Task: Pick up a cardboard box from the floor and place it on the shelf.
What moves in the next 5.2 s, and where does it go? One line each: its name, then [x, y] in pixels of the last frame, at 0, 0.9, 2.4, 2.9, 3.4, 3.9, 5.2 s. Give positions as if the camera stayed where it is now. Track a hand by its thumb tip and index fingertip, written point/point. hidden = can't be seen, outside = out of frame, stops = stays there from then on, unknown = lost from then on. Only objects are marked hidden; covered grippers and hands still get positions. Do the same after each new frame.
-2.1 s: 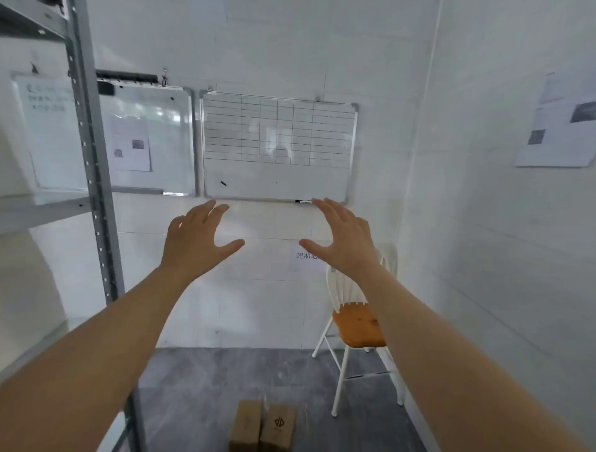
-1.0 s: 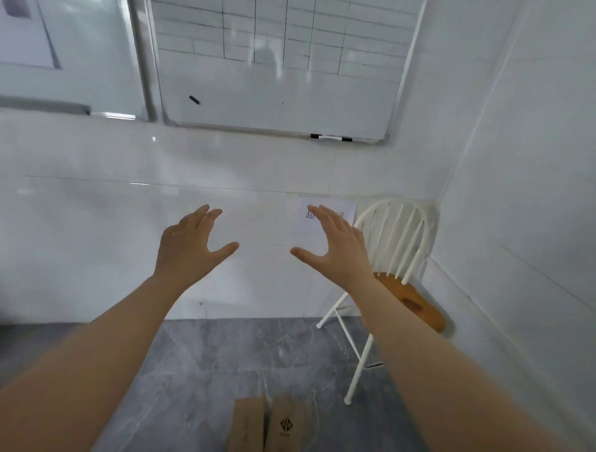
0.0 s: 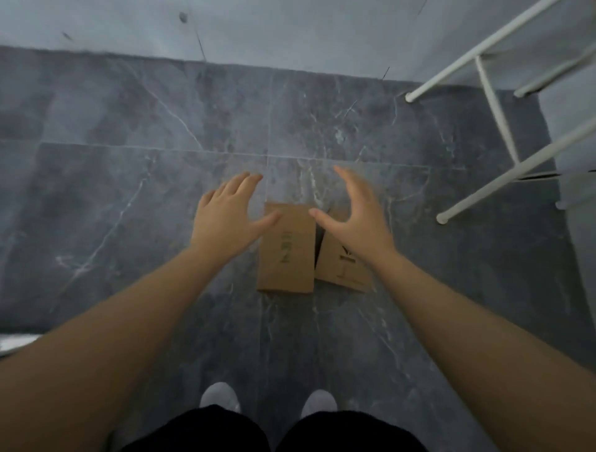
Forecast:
left hand: [280, 206]/[259, 167] [284, 236]/[273, 229] unknown
right hand: [308, 204]/[333, 159] [282, 243]/[317, 217] unknown

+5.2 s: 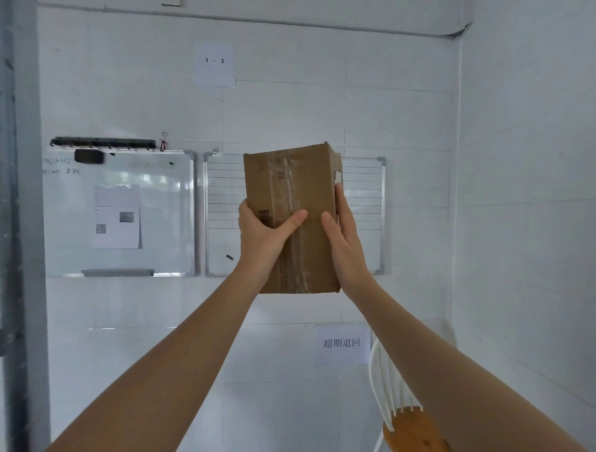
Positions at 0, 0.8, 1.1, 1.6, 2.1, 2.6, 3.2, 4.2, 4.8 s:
cardboard box with shipping label and pink 泰安 note: [294, 219] [301, 227] [312, 231] [321, 230] [274, 242] outside hidden hidden hidden
left hand: [307, 207]/[259, 195] [308, 201]/[259, 178] [279, 202]/[279, 198] [294, 203]/[282, 193] [262, 212]/[251, 207] unknown
right hand: [321, 209]/[335, 180] [337, 224]/[344, 219] [340, 211]/[339, 194] [350, 209]/[351, 194] [308, 221]/[300, 204] outside unknown

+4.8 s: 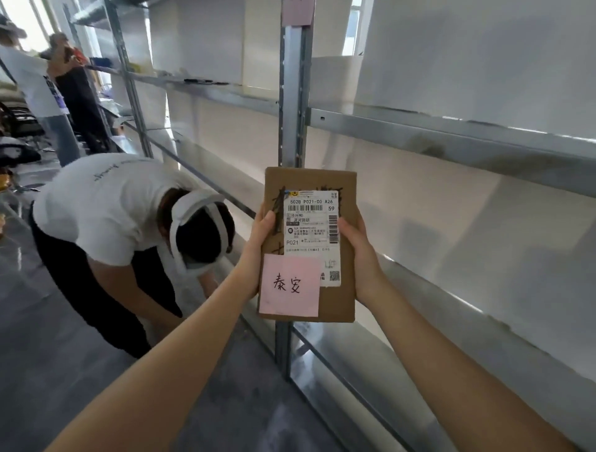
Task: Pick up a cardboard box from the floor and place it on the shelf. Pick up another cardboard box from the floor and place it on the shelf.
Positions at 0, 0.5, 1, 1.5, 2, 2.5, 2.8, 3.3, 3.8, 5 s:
cardboard box with shipping label and pink 泰安 note: [308, 244] [329, 274] [337, 257] [349, 264] [355, 255] [362, 248] [357, 241] [359, 246] [359, 246] hidden
left hand: [281, 213]/[289, 214] [304, 238]/[319, 248] [319, 220]/[327, 227] [324, 210]/[330, 201] [328, 218]/[331, 214] [329, 234]/[335, 214] [333, 224]/[336, 196] [373, 197]/[377, 156] outside unknown
right hand: [333, 221]/[334, 203] [342, 239]/[339, 235] [350, 222]/[345, 224] [353, 217]/[361, 225] [336, 249]/[344, 244] [360, 247]/[375, 226] [351, 234]/[374, 208] [401, 209]/[446, 170] unknown

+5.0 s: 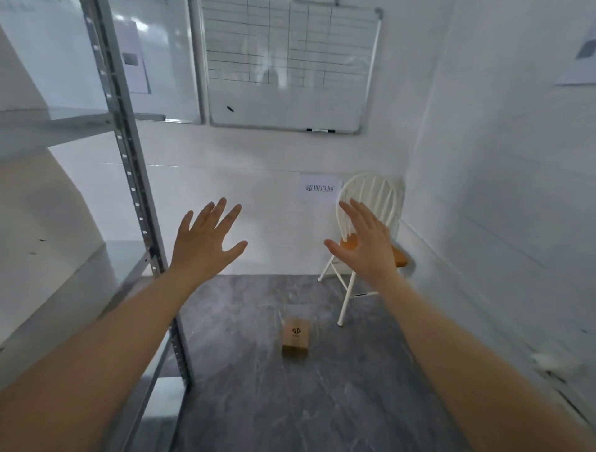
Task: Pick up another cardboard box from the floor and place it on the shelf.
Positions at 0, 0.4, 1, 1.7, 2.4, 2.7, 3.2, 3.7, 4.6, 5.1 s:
cardboard box with black logo and pink 济南 note: [295, 337] [295, 337] [295, 337] [295, 337] [297, 336] [296, 331] [295, 255] [305, 125] [277, 67] [279, 59]
left hand: [244, 238]/[237, 200] [281, 198]/[275, 179] [278, 221]/[271, 212] [279, 291]/[273, 284] [295, 330]/[291, 330] [293, 324]/[288, 325] [291, 250]/[285, 250] [300, 119]/[293, 118] [270, 58]/[257, 47] [270, 49]/[255, 36]
right hand: [325, 237]/[342, 200] [326, 199]/[337, 179] [307, 218]/[313, 204] [298, 296]/[305, 287] [298, 333]/[311, 325] [297, 326]/[310, 320] [298, 253]/[313, 245] [308, 124]/[325, 111] [284, 66]/[311, 46] [305, 50]/[316, 39]

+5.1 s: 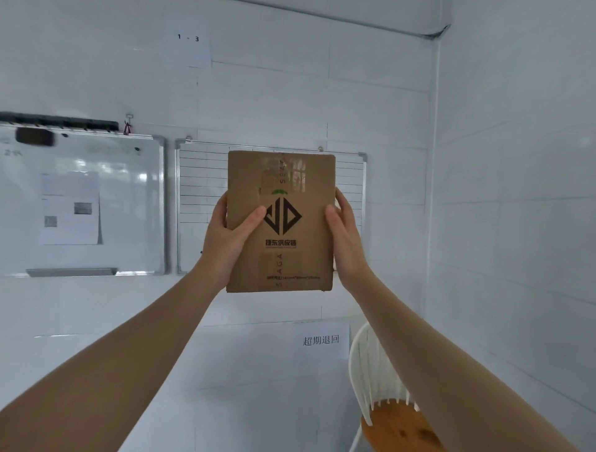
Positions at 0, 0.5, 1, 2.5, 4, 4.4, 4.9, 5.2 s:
cardboard box with black logo and pink 济南 note: [281, 222] [293, 218] [312, 211] [315, 242] [140, 312] hidden hidden hidden
left hand: [263, 207]/[238, 189] [268, 192]/[241, 158] [325, 210]/[269, 180] [293, 236]/[263, 209] [56, 314]/outside unknown
right hand: [324, 205]/[334, 188] [333, 202]/[320, 216] [332, 203]/[333, 194] [320, 239]/[335, 232] [141, 308]/[151, 260] unknown

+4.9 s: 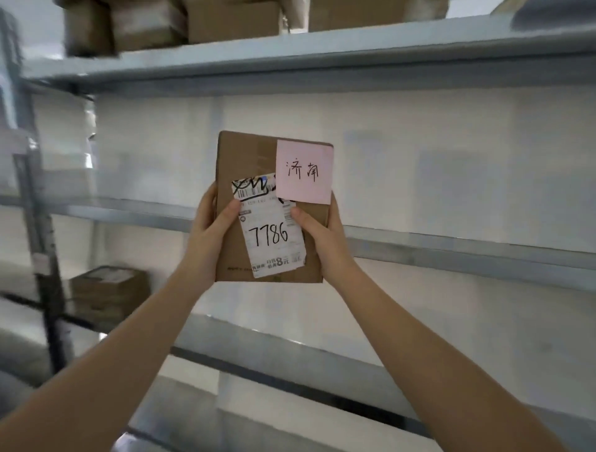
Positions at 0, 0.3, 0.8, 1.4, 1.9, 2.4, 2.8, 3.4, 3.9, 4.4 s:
cardboard box with black logo and pink 济南 note: [273, 208] [101, 217] outside [3, 178] [30, 170] [64, 169] [90, 195] [71, 190] stops
left hand: [238, 200]/[228, 182] [41, 213]/[30, 192] outside outside [0, 164]/[4, 154] [37, 159]/[53, 162] [63, 174]/[73, 167] [62, 173]/[64, 177] [59, 185]/[64, 172] [61, 183]/[52, 157]
right hand: [286, 213]/[310, 187] [115, 220]/[147, 191] outside/[5, 188] [13, 171]/[43, 158] [29, 162]/[59, 153] [66, 157]/[84, 153] [95, 174]/[111, 186] [16, 181]/[43, 176] [82, 182]/[90, 173] [75, 178]/[87, 156]

